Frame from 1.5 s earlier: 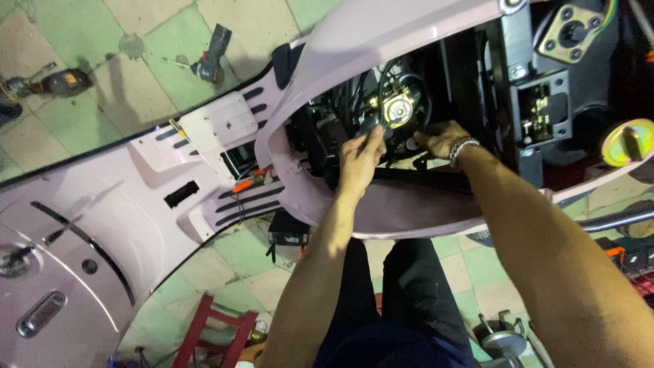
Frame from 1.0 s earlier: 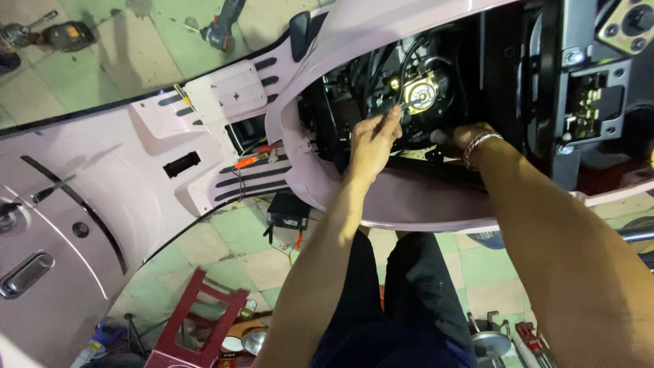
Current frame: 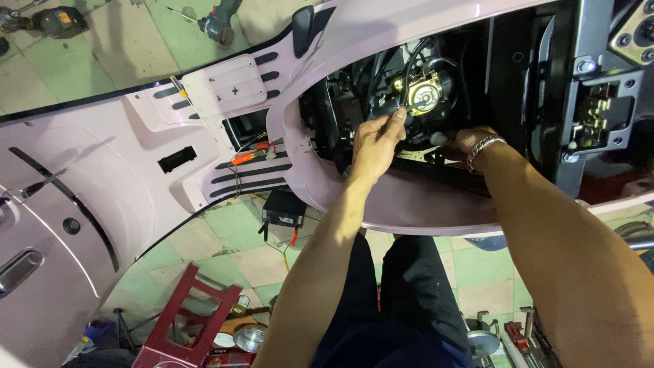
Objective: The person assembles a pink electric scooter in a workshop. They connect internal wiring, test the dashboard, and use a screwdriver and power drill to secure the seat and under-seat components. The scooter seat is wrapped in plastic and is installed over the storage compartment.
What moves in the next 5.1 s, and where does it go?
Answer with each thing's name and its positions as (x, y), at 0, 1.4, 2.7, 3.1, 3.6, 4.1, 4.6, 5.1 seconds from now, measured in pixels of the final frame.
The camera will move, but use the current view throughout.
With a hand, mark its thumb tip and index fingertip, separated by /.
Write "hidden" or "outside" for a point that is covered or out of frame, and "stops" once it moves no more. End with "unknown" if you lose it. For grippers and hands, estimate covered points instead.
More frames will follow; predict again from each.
right hand: (444, 139)/(440, 138) (453, 133)/(448, 138) (458, 129)/(456, 138) (459, 129)/(456, 138) (455, 129)/(452, 138) stops

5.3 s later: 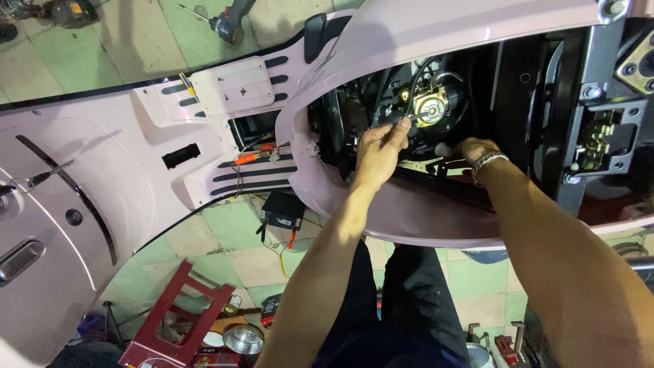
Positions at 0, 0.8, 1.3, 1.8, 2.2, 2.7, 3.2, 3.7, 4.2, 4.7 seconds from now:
black rubber hose: (412, 86) (408, 89) (406, 87) (416, 91) (418, 98) (420, 98) (409, 101) (423, 100) stops
left hand: (406, 119)/(401, 149) (397, 116)/(397, 145) (396, 115)/(395, 144) (406, 123)/(401, 150) (413, 133)/(403, 155) (412, 134)/(401, 154) (377, 122)/(386, 138) (391, 129)/(396, 150) (388, 131)/(389, 135) (407, 137)/(400, 138)
right hand: (455, 146)/(456, 152) (447, 140)/(465, 154) (430, 150)/(429, 126) (418, 141)/(426, 123) (421, 151)/(431, 137) (418, 163)/(424, 145) (394, 141)/(383, 148) (406, 122)/(404, 146) (400, 144)/(405, 157) (399, 154)/(404, 146)

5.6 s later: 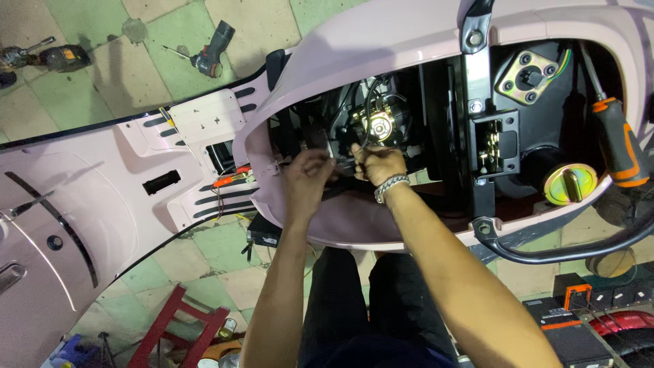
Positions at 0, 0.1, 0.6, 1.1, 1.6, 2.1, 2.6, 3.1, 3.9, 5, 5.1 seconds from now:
black rubber hose: (368, 119) (366, 117) (354, 96) (354, 102) (353, 109) (354, 107) hidden hidden hidden hidden hidden
left hand: (332, 163)/(328, 156) (339, 171)/(335, 167) (350, 111)/(347, 105) (348, 122)/(341, 120) (351, 121)/(343, 110) (351, 121)/(346, 116) (302, 199)/(303, 190) outside outside outside outside
right hand: (352, 145)/(355, 156) (355, 142)/(357, 150) (358, 103)/(373, 101) (358, 109)/(366, 105) (361, 103)/(375, 98) (352, 101)/(374, 102) (282, 204)/(284, 188) outside outside outside outside

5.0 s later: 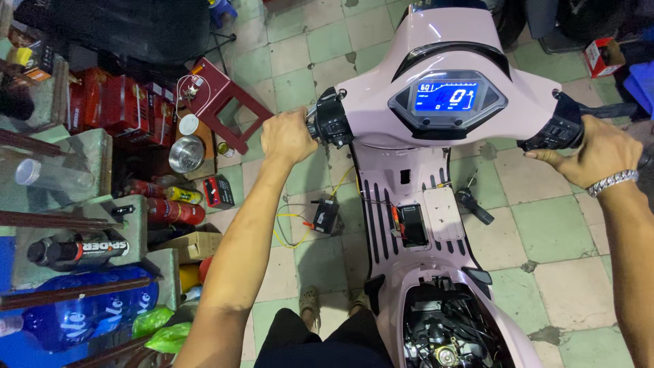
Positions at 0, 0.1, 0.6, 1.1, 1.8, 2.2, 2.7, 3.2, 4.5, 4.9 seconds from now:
left hand: (314, 138)/(304, 122) (313, 138)/(305, 122) (310, 139)/(303, 123) (310, 140)/(303, 122) (311, 140)/(304, 123) (311, 138)/(303, 123) (313, 134)/(302, 119) (315, 144)/(303, 136) (315, 152)/(309, 143) (315, 153)/(309, 144)
right hand: (529, 158)/(580, 136) (528, 158)/(581, 136) (527, 162)/(572, 135) (530, 160)/(584, 137) (529, 163)/(572, 134) (532, 159)/(578, 137) (539, 167)/(575, 139) (564, 147)/(587, 135) (563, 133)/(578, 111) (562, 129)/(577, 99)

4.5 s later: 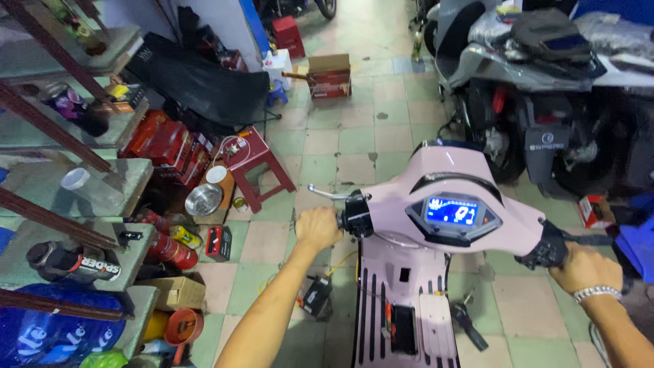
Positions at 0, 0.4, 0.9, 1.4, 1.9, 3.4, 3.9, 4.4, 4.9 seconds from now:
left hand: (335, 228)/(331, 220) (335, 229)/(331, 221) (335, 230)/(331, 220) (337, 233)/(331, 221) (336, 233)/(332, 221) outside outside/(343, 363) outside outside
right hand: (552, 269)/(564, 252) (551, 265)/(563, 242) (550, 264)/(565, 247) (554, 265)/(566, 248) (550, 270)/(555, 252) outside outside outside outside

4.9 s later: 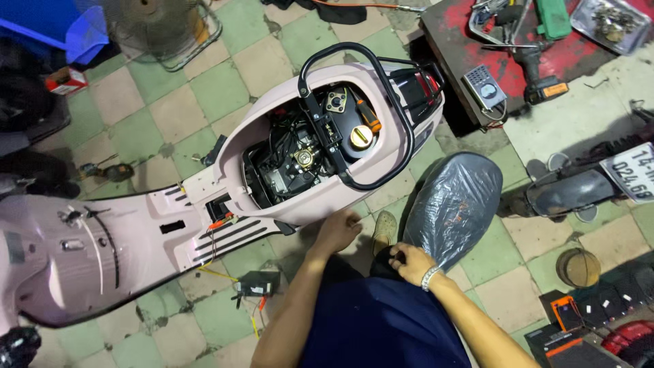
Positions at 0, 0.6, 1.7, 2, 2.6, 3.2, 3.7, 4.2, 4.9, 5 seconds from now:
orange and black screwdriver: (365, 110) (374, 113) (425, 264) (435, 269) (435, 258) (297, 161) (301, 151) stops
left hand: (363, 227)/(359, 220) (382, 110)/(379, 107) (399, 239)/(396, 236) (412, 260)/(409, 251) (405, 258)/(402, 252) (285, 183)/(283, 183) (284, 181)/(282, 182) (287, 184)/(285, 184) stops
right hand: (392, 261)/(395, 253) (392, 260)/(396, 254) (430, 250)/(416, 258) (436, 260)/(427, 263) (443, 269)/(447, 255) (295, 164)/(304, 155) (298, 153)/(308, 149) stops

